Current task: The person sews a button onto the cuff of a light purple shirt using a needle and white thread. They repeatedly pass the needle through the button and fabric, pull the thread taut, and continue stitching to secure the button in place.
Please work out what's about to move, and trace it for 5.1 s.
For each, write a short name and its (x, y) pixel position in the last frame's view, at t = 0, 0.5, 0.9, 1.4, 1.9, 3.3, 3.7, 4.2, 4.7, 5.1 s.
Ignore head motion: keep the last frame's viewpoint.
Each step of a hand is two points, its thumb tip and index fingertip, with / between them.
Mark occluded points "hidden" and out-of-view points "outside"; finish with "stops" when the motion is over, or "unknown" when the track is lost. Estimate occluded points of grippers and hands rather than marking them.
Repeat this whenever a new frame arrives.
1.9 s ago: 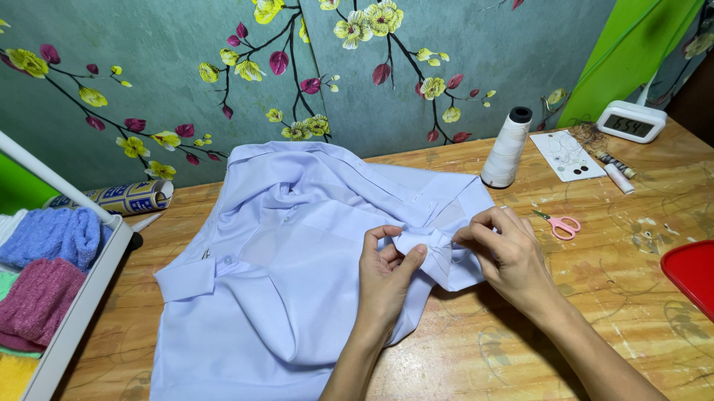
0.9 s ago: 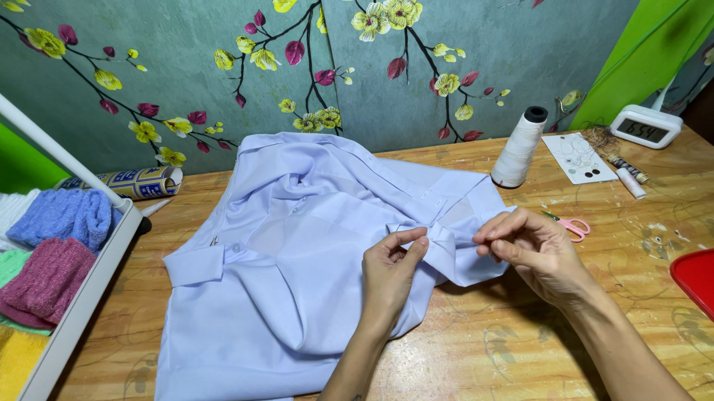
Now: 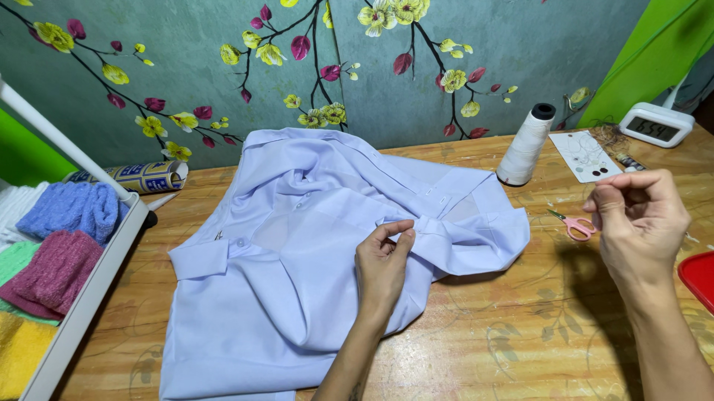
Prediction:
sewing needle with white thread: (590, 208) (558, 207) (469, 237) (442, 247) (446, 247) (473, 242) (458, 246) (474, 233) (620, 219) (599, 196)
left hand: (412, 232)/(413, 224) (424, 233)/(416, 227) (431, 235)/(429, 223) (435, 236)/(433, 224) (438, 239)/(437, 228) (447, 245)/(426, 226) (445, 243)/(423, 224) (426, 234)/(429, 225) (415, 233)/(415, 224) (421, 234)/(422, 227)
right hand: (602, 183)/(611, 195) (567, 195)/(569, 193) (480, 242)/(474, 237) (454, 258)/(446, 253) (457, 258)/(449, 252) (490, 243)/(488, 236) (467, 251)/(472, 244) (503, 233)/(503, 228) (650, 196)/(643, 198) (613, 173)/(624, 179)

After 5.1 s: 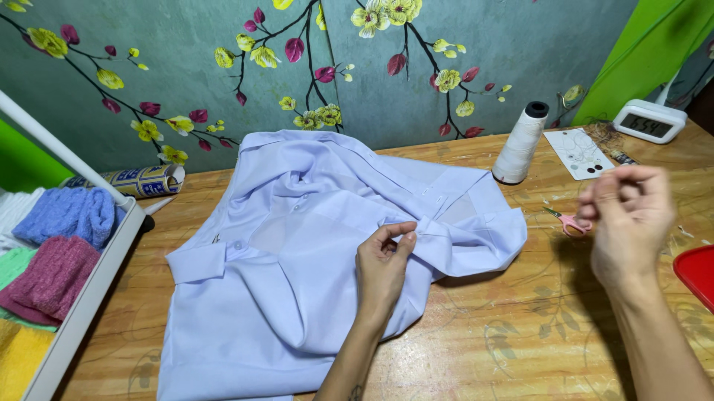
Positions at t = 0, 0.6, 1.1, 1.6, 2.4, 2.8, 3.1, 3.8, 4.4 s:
sewing needle with white thread: (590, 195) (434, 248) (437, 246) (439, 248) (449, 243) (445, 242) (453, 239) (465, 237) (455, 244)
left hand: (415, 236)/(415, 229) (423, 238)/(421, 229) (428, 239)/(428, 230) (431, 240)/(430, 231) (442, 243)/(425, 233) (442, 246)/(424, 228) (449, 250)/(433, 230) (438, 243)/(414, 223) (435, 243)/(414, 224)
right hand: (604, 172)/(614, 178) (443, 260)/(437, 258) (446, 260)/(440, 258) (450, 261)/(441, 255) (455, 249)/(458, 240) (452, 250)/(454, 245) (457, 241)/(458, 241) (485, 240)/(480, 229) (460, 254)/(458, 245)

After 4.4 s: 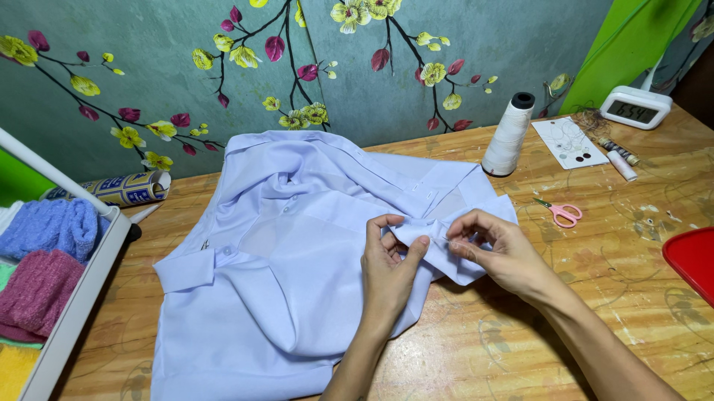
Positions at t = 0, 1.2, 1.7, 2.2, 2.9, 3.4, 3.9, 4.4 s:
sewing needle with white thread: (445, 238) (594, 168) (504, 199) (426, 239) (408, 233) (394, 228) (394, 236) (395, 238)
small pink scissors: (561, 213) (561, 213) (561, 213) (561, 213) (556, 206) (474, 218) (432, 253) (428, 252)
left hand: (424, 239)/(403, 220) (398, 232)/(389, 224) (413, 232)/(404, 228) (414, 231)/(415, 224) (426, 240)/(417, 223) (404, 221)/(406, 227) (396, 222)/(400, 229) (398, 224)/(402, 231)
right hand: (451, 248)/(448, 239) (604, 172)/(608, 173) (518, 195)/(519, 189) (436, 251)/(432, 246) (574, 209)/(569, 205) (473, 228)/(472, 208) (433, 254)/(425, 258) (430, 251)/(419, 253)

